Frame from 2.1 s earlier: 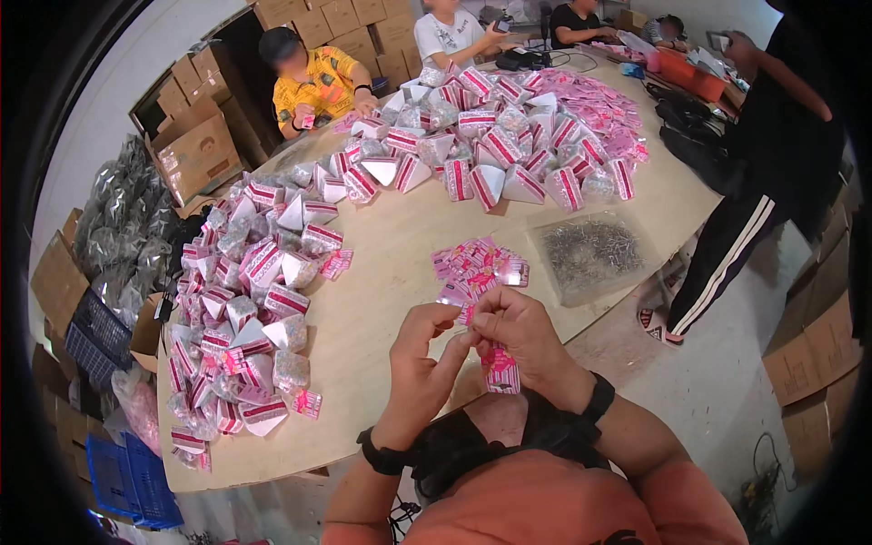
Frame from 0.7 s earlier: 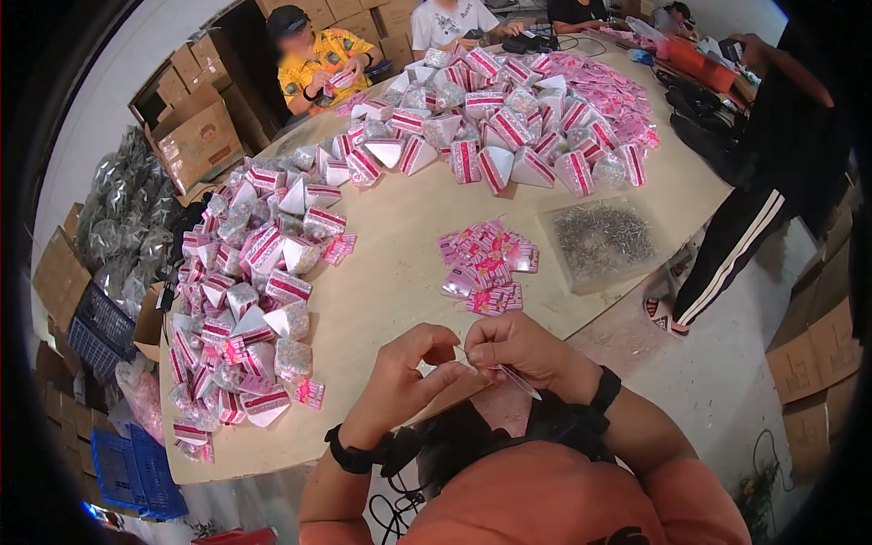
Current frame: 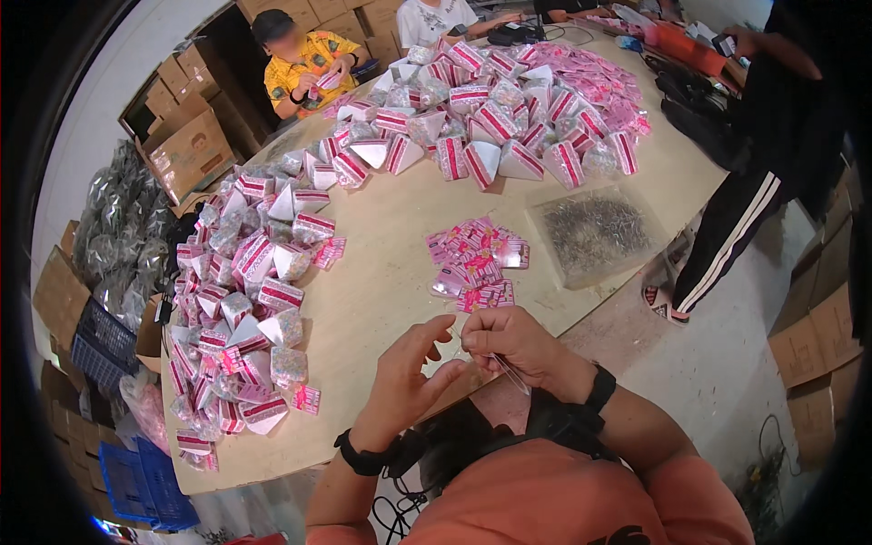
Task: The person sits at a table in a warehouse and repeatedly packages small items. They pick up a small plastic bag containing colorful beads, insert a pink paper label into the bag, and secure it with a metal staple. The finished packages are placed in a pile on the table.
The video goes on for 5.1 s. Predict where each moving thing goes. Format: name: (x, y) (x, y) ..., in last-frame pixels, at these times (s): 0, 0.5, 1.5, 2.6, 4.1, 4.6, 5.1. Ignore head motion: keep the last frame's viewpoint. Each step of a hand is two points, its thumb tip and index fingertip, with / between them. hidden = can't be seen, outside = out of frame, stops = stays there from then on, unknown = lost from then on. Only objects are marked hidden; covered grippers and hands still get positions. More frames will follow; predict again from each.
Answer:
pink paper label: (511, 373) (512, 372) (516, 373) (505, 371) (497, 362) (501, 357) (458, 325)
left hand: (462, 367)/(451, 320) (458, 354)/(458, 323) (454, 350)/(458, 346) (450, 337)/(449, 345) (439, 332)/(439, 340) (445, 335)/(446, 343) (433, 317)/(431, 325)
right hand: (466, 339)/(466, 343) (472, 336)/(472, 342) (470, 337)/(473, 342) (468, 335)/(471, 342) (462, 321)/(469, 328) (473, 305)/(472, 315) (573, 231)/(579, 228)

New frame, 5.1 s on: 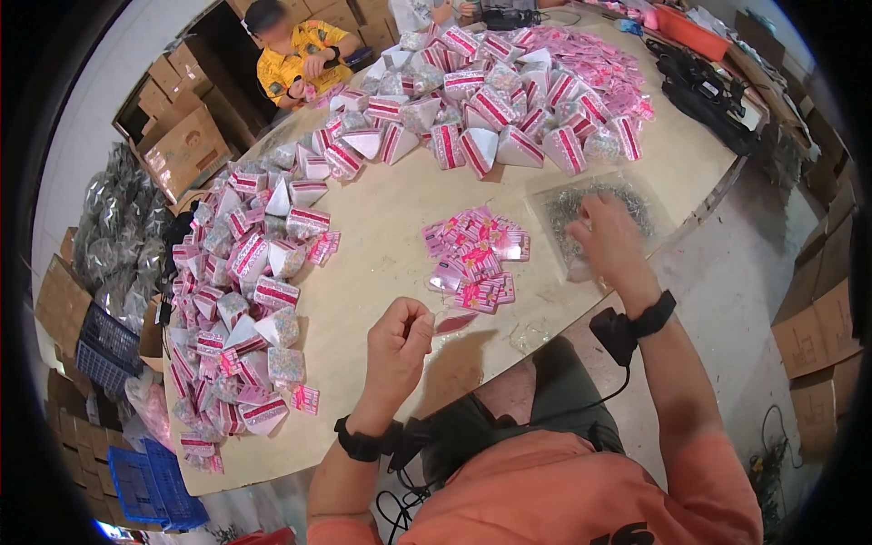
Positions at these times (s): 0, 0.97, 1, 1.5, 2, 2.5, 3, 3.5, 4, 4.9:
pink paper label: (455, 323) (497, 373) (496, 373) (512, 365) (525, 358) (536, 352) hidden hidden hidden hidden
beaded cake-slice package: hidden hidden hidden hidden hidden hidden (365, 146) (354, 150) (364, 131) (379, 189)
beaded cake-slice package: hidden hidden hidden hidden hidden hidden hidden hidden (318, 164) (339, 153)
left hand: (429, 315)/(428, 323) (454, 371)/(451, 330) (452, 371)/(449, 334) (450, 360)/(441, 365) (441, 347)/(444, 362) (296, 157)/(294, 150) (334, 176)/(336, 153) (331, 152)/(329, 160) (356, 135)/(350, 137) (350, 163)/(332, 153)
right hand: (575, 221)/(582, 219) (462, 349)/(465, 356) (462, 349)/(466, 356) (454, 365)/(452, 355) (456, 358)/(455, 349) (504, 311)/(495, 312) (508, 322)/(498, 333) (504, 328)/(494, 340) stops

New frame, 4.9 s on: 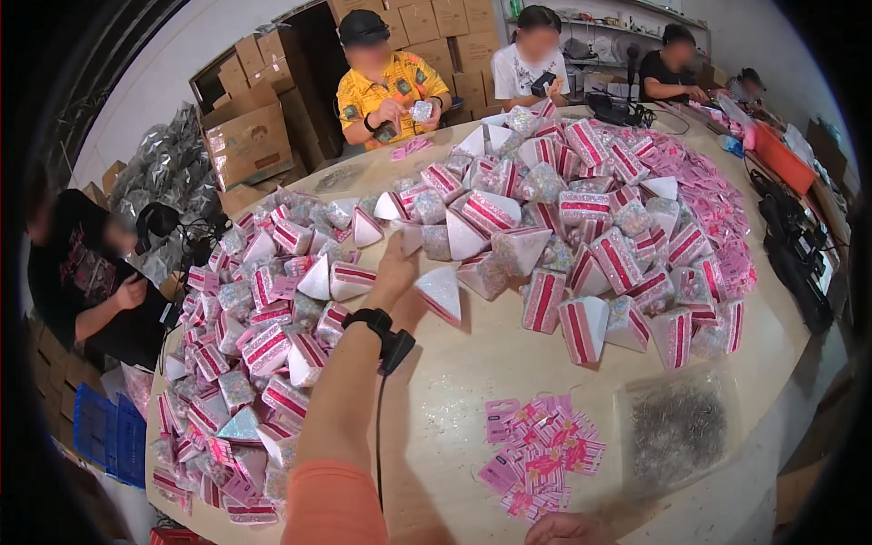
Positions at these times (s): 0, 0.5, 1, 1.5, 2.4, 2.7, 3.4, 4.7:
beaded cake-slice package: (440, 293) (491, 332) (452, 337) (453, 351) (455, 395) (434, 428) (411, 507) (379, 502)
left hand: (415, 252)/(396, 230) (495, 334)/(484, 284) (452, 378)/(439, 338) (455, 381)/(447, 331) (452, 435)/(447, 373) (441, 475)/(423, 420) outside/(382, 506) outside/(348, 512)
right hand: (545, 544)/(530, 540) (543, 539)/(529, 535) (538, 529)/(527, 525) (538, 523)/(524, 520) (540, 514)/(525, 514) (547, 507)/(529, 510) outside outside

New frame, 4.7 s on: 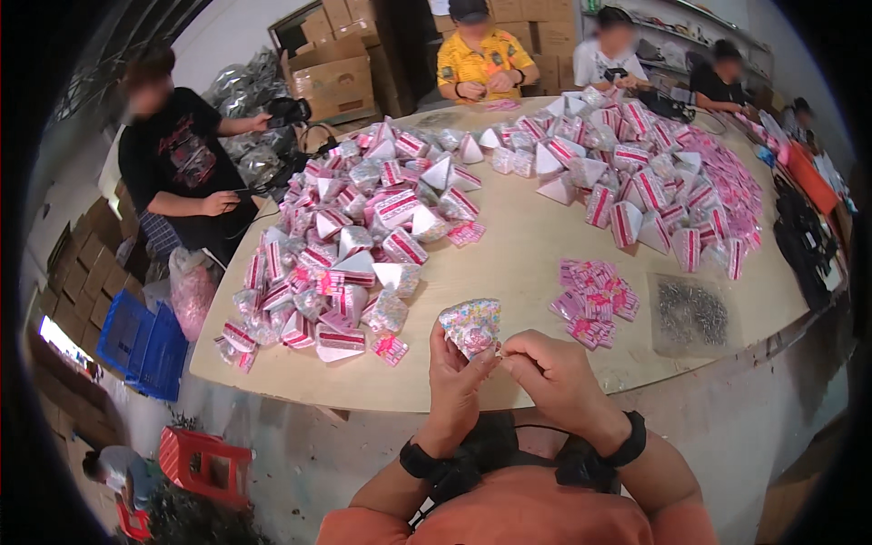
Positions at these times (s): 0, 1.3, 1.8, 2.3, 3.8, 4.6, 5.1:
beaded cake-slice package: (470, 328) (452, 334) (457, 336) (460, 335) (465, 347) (469, 347) (474, 347)
left hand: (493, 352)/(456, 314) (484, 360)/(416, 316) (487, 361)/(422, 315) (489, 361)/(424, 315) (488, 367)/(430, 321) (496, 366)/(441, 324) (492, 368)/(445, 321)

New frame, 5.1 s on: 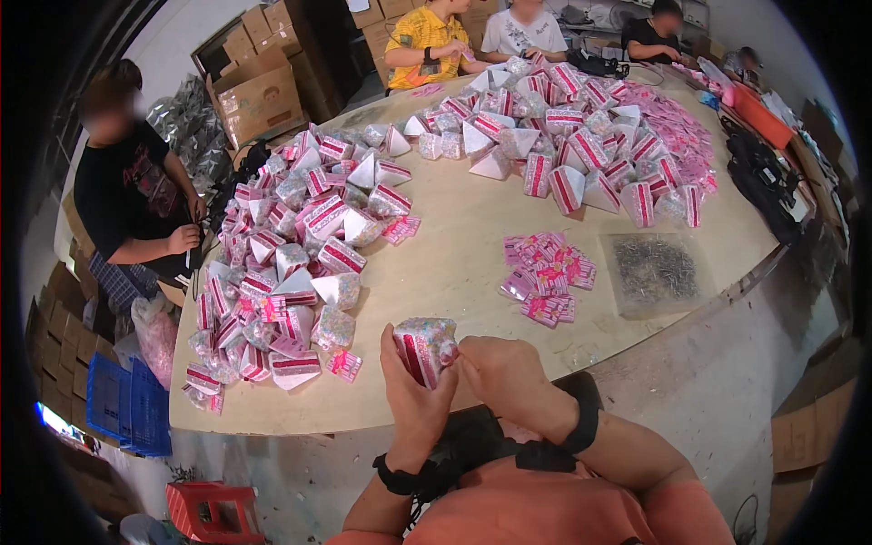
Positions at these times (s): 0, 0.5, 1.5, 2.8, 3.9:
left hand: (449, 367)/(389, 327) (456, 359)/(397, 319) (457, 360)/(401, 320) (463, 364)/(406, 325) (469, 365)/(408, 326)
right hand: (463, 362)/(469, 358) (471, 348)/(475, 348) (474, 349)/(481, 350) (480, 350)/(478, 348) (473, 347)/(475, 348)

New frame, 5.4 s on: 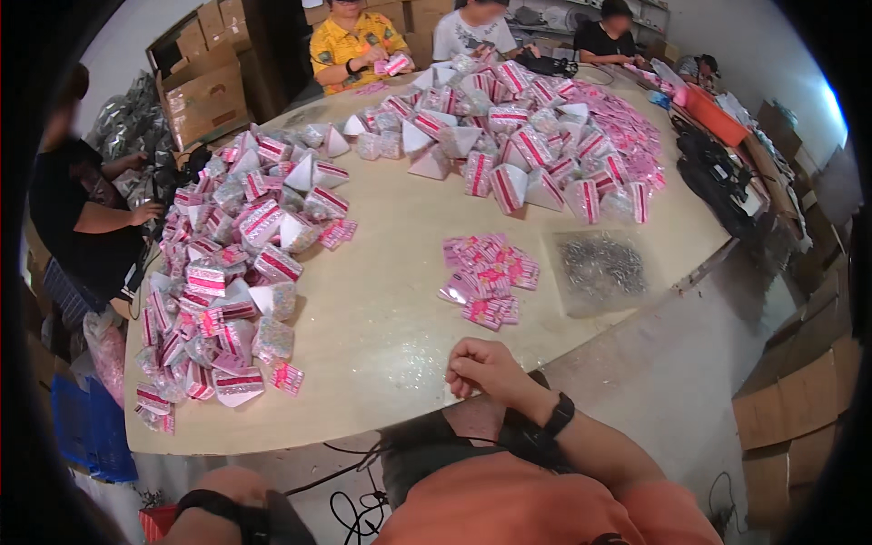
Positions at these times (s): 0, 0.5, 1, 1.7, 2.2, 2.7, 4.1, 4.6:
pink paper label: hidden hidden hidden hidden hidden hidden (468, 266) (479, 316)
right hand: (455, 363)/(453, 367) (451, 366)/(448, 371) (558, 269)/(556, 272) (589, 255)/(585, 250) (604, 244)/(603, 235) (564, 264)/(558, 262) (517, 339)/(512, 337) (518, 310)/(518, 307)

